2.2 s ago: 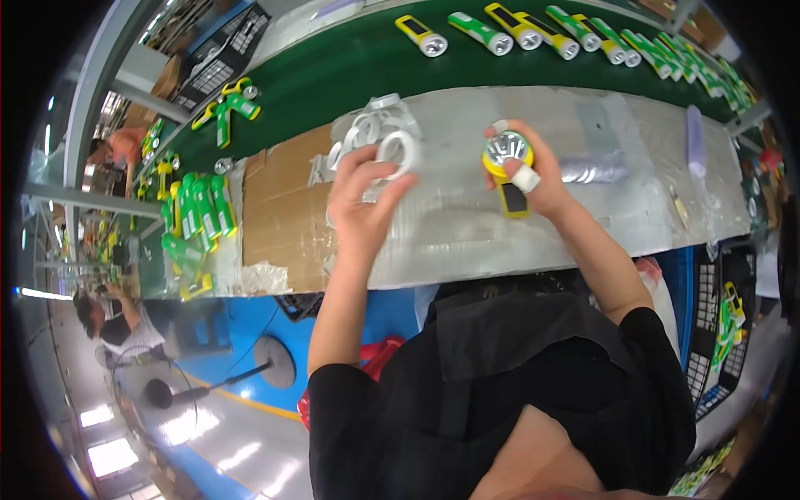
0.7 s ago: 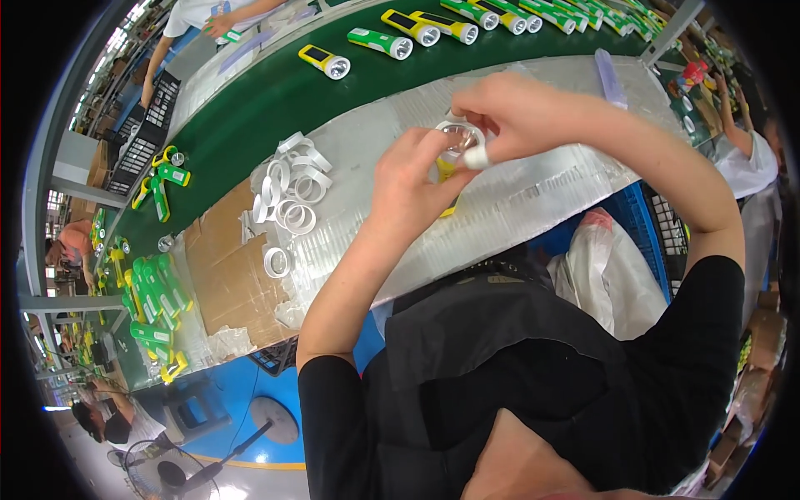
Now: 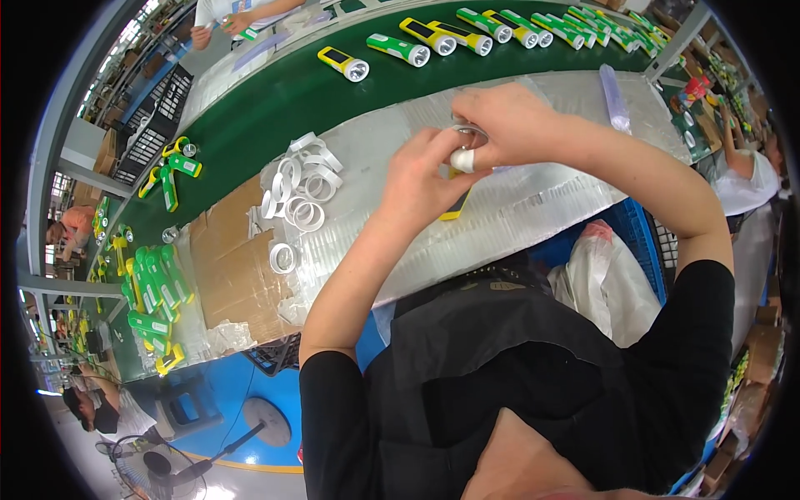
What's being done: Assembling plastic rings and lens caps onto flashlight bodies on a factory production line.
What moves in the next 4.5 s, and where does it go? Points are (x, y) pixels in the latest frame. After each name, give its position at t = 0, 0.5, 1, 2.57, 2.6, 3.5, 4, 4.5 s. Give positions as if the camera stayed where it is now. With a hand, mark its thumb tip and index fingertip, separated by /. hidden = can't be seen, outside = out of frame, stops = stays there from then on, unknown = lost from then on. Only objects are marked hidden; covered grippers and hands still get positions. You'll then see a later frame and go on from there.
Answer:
green and yellow flashlight: (455, 182) (469, 212) (326, 56) (351, 70) stops
green and yellow flashlight: hidden hidden hidden (493, 235) (493, 236) (515, 227) (459, 245) (417, 174)
white plastic ring: (466, 141) (499, 162) (375, 47) (370, 74) stops
left hand: (480, 172)/(470, 143) (497, 257)/(502, 202) (192, 203)/(164, 206) (470, 180)/(482, 166) (473, 184)/(486, 170) (484, 188)/(484, 155) (439, 213)/(449, 184) (303, 243)/(273, 218)
right hand: (465, 159)/(470, 132) (487, 180)/(479, 149) (347, 54)/(361, 43) (475, 203)/(456, 191) (474, 201)/(456, 187) (517, 187)/(487, 181) (432, 210)/(417, 197) (402, 155)/(393, 133)

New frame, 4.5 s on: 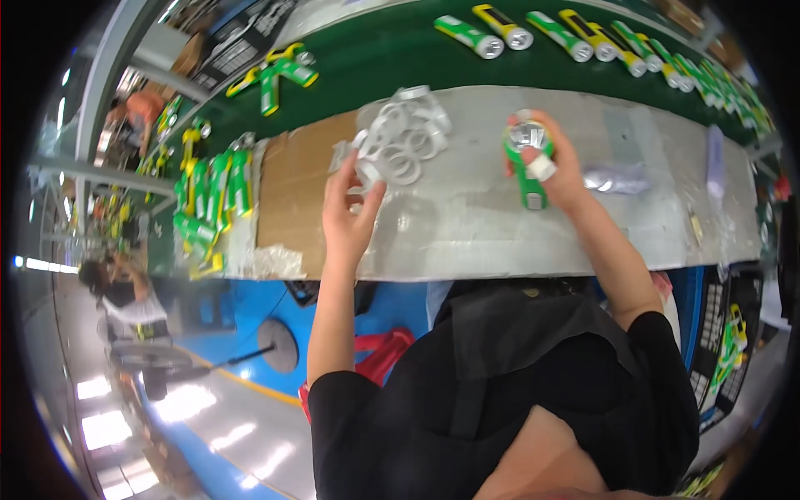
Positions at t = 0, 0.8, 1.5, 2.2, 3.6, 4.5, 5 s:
green and yellow flashlight: (529, 165) (550, 178) (563, 180) (557, 187) (535, 107) (476, 31) (520, 35)
green and yellow flashlight: (269, 90) (269, 90) (269, 90) (269, 90) (269, 90) (300, 58) (576, 176)
white plastic ring: (358, 197) (549, 147) (578, 150) (581, 150) hidden (491, 51) (539, 50)
left hand: (386, 192)/(362, 157) (545, 184)/(551, 150) (575, 180)/(574, 150) (575, 176)/(578, 147) (539, 130)/(534, 80) (299, 71)/(284, 60) (518, 164)/(502, 115)
right hand: (522, 142)/(515, 114) (552, 174)/(552, 120) (598, 169)/(588, 150) (578, 178)/(585, 140) (544, 90)/(548, 79) (476, 50)/(488, 35) (554, 152)/(546, 135)

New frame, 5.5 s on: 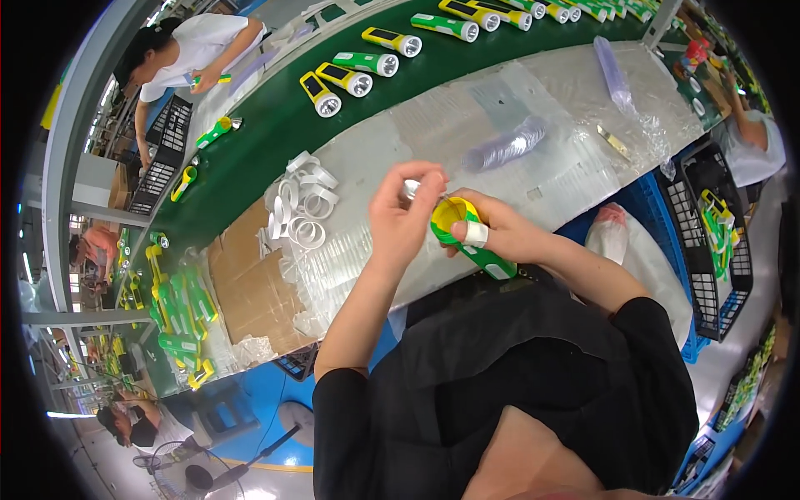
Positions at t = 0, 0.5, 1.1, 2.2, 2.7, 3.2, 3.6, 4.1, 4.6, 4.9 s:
green and yellow flashlight: (472, 237) (503, 224) (494, 227) (393, 159) (408, 166) (406, 167) (408, 168) (408, 180) (425, 171) (428, 171)
white plastic ring: hidden hidden hidden (328, 125) (357, 130) (392, 195) (363, 165) (391, 150) (432, 136) (433, 128)
left hand: (427, 174)/(438, 166) (460, 158)/(451, 130) (470, 202)/(468, 160) (337, 133)/(327, 112) (375, 155)/(350, 125) (401, 210)/(387, 183) (378, 191)/(360, 181) (405, 184)/(393, 152) (454, 164)/(428, 137) (451, 157)/(430, 129)
right hand: (445, 230)/(434, 209) (492, 182)/(475, 178) (477, 194)/(459, 179) (387, 153)/(380, 136) (395, 158)/(384, 137) (401, 151)/(387, 134) (398, 156)/(386, 136) (405, 163)/(383, 121) (462, 139)/(440, 126) (447, 131)/(452, 108)

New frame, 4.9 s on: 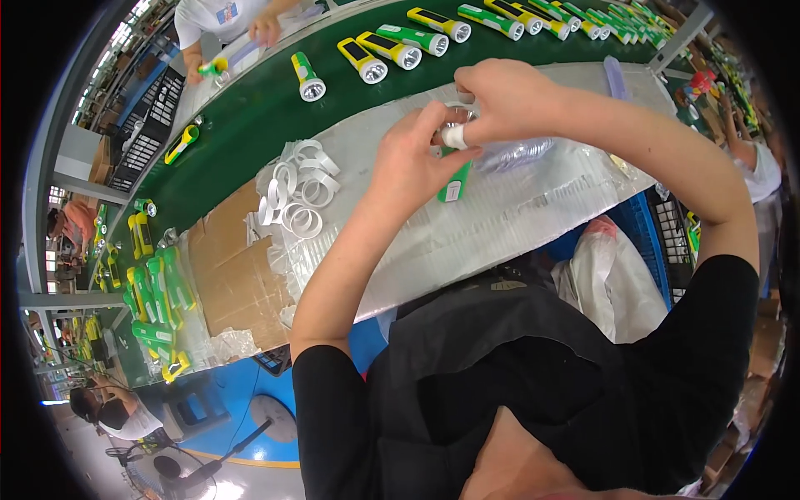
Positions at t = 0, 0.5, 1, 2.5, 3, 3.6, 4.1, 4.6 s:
green and yellow flashlight: (455, 165) (457, 165) (458, 166) (345, 65) (365, 62) stops
green and yellow flashlight: hidden hidden hidden (158, 287) (358, 186) (502, 233) (543, 229) (528, 227)
white plastic ring: (460, 124) (465, 119) (467, 119) (365, 76) (381, 71) stops
stack of clear lenses: (516, 154) (516, 154) (516, 154) (516, 154) (516, 154) (516, 154) (533, 143) (503, 156)
left hand: (474, 155)/(459, 124) (480, 150)/(461, 119) (481, 152)/(461, 122) (178, 283)/(156, 275) (363, 207)/(330, 171) (491, 180)/(490, 163) (535, 163)/(534, 129) (461, 192)/(456, 151)
right hand: (473, 129)/(479, 107) (464, 125)/(472, 100) (457, 145)/(468, 105) (362, 80)/(370, 63) (337, 169)/(339, 135) (473, 216)/(463, 191) (557, 188)/(531, 177) (539, 186)/(503, 178)

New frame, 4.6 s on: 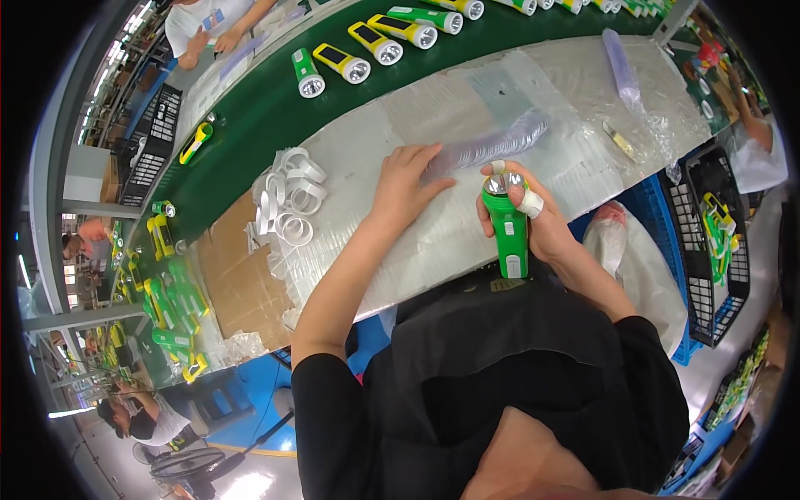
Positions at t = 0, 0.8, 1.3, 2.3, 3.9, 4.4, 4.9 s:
green and yellow flashlight: (509, 225) (446, 263) (372, 200) (384, 200) (413, 197) (429, 211) (271, 71)
white plastic ring: hidden hidden hidden (365, 172) (428, 136) (481, 146) (329, 47)
clear round lens: (431, 170) (419, 215) (393, 160) (381, 165) (428, 136) (486, 140) (333, 45)
left hand: (448, 187)/(438, 144) (434, 232)/(453, 208) (325, 213)/(286, 194) (387, 203)/(363, 177) (438, 173)/(420, 148) (479, 265)/(468, 145) (195, 219)/(171, 225)
right hand: (515, 182)/(482, 172) (435, 237)/(413, 222) (368, 188)/(359, 158) (379, 183)/(363, 154) (420, 164)/(438, 121) (437, 194)/(419, 130) (296, 60)/(314, 37)

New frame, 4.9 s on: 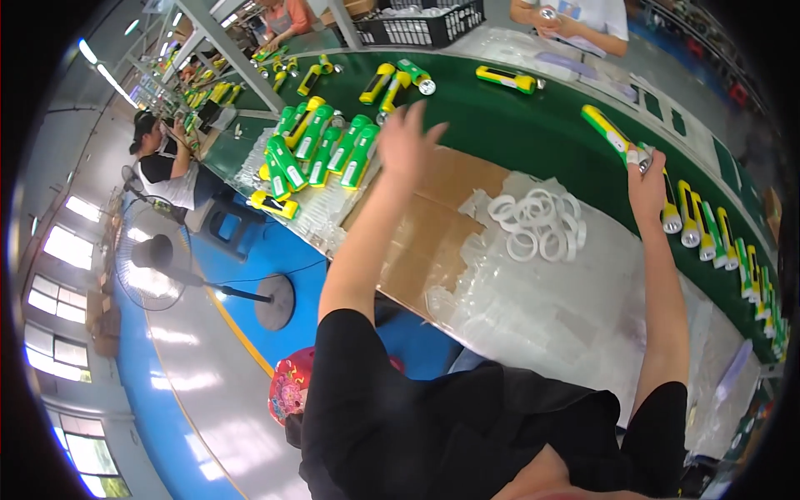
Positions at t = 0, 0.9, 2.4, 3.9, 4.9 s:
green and yellow flashlight: (615, 135) (645, 182) stops
green and yellow flashlight: hidden (622, 326) (614, 379) (624, 328) (636, 344)
white plastic ring: (640, 160) (650, 201) stops
white plastic ring: hidden hidden hidden (634, 300) (658, 334)
clear round lens: (642, 162) (649, 202) stops
left hand: (442, 127)/(419, 103) (593, 277)/(593, 250) (621, 348)/(641, 337) (623, 329)/(639, 304) (643, 354)/(660, 334)
right hand: (631, 150)/(650, 151) (627, 306)/(632, 283) (631, 349)/(620, 326) (622, 316)/(636, 286) (656, 362)/(667, 333)

